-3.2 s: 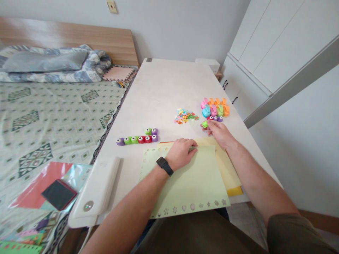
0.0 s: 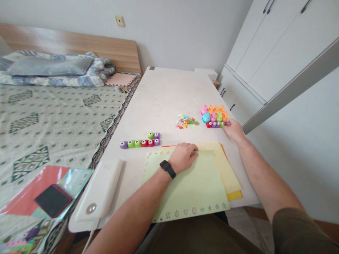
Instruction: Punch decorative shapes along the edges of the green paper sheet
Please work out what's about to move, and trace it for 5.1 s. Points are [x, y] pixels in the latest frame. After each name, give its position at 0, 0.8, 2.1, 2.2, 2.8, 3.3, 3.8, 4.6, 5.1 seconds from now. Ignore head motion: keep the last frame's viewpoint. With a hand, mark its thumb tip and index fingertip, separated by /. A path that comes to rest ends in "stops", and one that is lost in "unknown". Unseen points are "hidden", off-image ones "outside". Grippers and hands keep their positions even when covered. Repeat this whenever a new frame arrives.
small green craft punch: [151, 135] [151, 135] [150, 137] [150, 137] [178, 125] [208, 143] [208, 146] [206, 149] [206, 149]
right hand: [223, 127]/[223, 122] [222, 127]/[221, 122] [151, 136]/[151, 132] [151, 136]/[151, 134] [181, 126]/[182, 124] [209, 149]/[205, 140] [210, 151]/[205, 142] [208, 154]/[202, 146] [208, 154]/[202, 146]

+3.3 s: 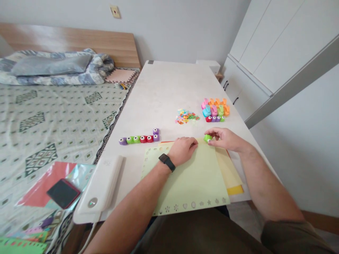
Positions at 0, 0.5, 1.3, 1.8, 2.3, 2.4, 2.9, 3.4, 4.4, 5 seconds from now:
right hand: [209, 144]/[205, 134] [210, 146]/[205, 137] [208, 149]/[202, 141] stops

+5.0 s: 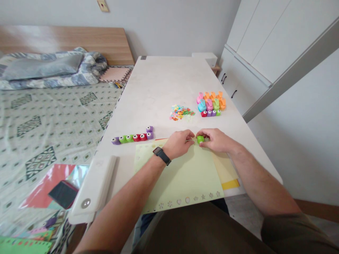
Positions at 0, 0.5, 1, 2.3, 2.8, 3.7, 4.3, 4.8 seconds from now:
left hand: [193, 142]/[194, 138] [193, 142]/[195, 138] [199, 148]/[198, 136] [192, 142]/[195, 137] [192, 142]/[195, 137] [196, 146]/[197, 136] [204, 147]/[198, 140] [204, 150]/[198, 138]

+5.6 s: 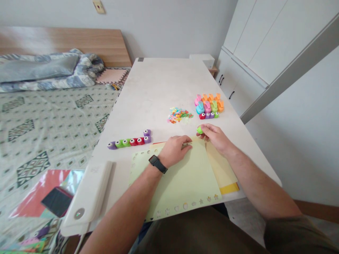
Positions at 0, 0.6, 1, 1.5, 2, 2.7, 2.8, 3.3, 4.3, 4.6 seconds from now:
small green craft punch: [200, 130] [197, 126] [193, 117] [190, 118] [190, 119] [224, 110] [222, 114] [220, 114] stops
right hand: [202, 126]/[198, 131] [201, 121]/[196, 127] [196, 113]/[194, 119] [193, 114]/[193, 120] [193, 114]/[193, 121] [224, 112]/[227, 109] [224, 114]/[225, 111] [222, 115]/[223, 113] [223, 114]/[225, 109] [197, 114]/[199, 108]

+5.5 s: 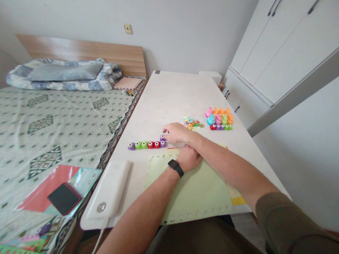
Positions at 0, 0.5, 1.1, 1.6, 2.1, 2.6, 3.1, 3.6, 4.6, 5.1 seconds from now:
small purple craft punch: [163, 137] [167, 130] [212, 140] [214, 149] [214, 145] [214, 147] [214, 148] stops
right hand: [163, 137]/[163, 134] [168, 131]/[168, 130] [213, 143]/[213, 136] [216, 154]/[211, 144] [215, 151]/[211, 141] [216, 152]/[212, 142] [216, 153]/[211, 144] [217, 154]/[212, 145] [214, 155]/[208, 147] [214, 155]/[209, 149]

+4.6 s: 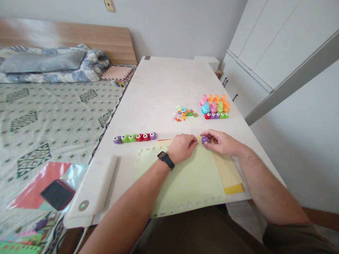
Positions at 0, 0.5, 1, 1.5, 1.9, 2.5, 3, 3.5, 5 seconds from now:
small purple craft punch: [205, 140] [205, 140] [205, 141] [205, 141] [206, 141] [206, 139] [206, 140] [207, 133] [214, 126]
left hand: [197, 143]/[196, 144] [197, 143]/[196, 144] [197, 143]/[196, 144] [197, 143]/[196, 144] [203, 146]/[198, 143] [213, 148]/[205, 141] [212, 148]/[205, 140] [198, 143]/[200, 140] [198, 143]/[199, 139]
right hand: [207, 146]/[201, 137] [206, 146]/[202, 139] [206, 146]/[202, 140] [205, 146]/[202, 141] [205, 146]/[202, 141] [207, 146]/[202, 141] [207, 146]/[202, 141] [206, 138]/[204, 133] [216, 123]/[213, 126]

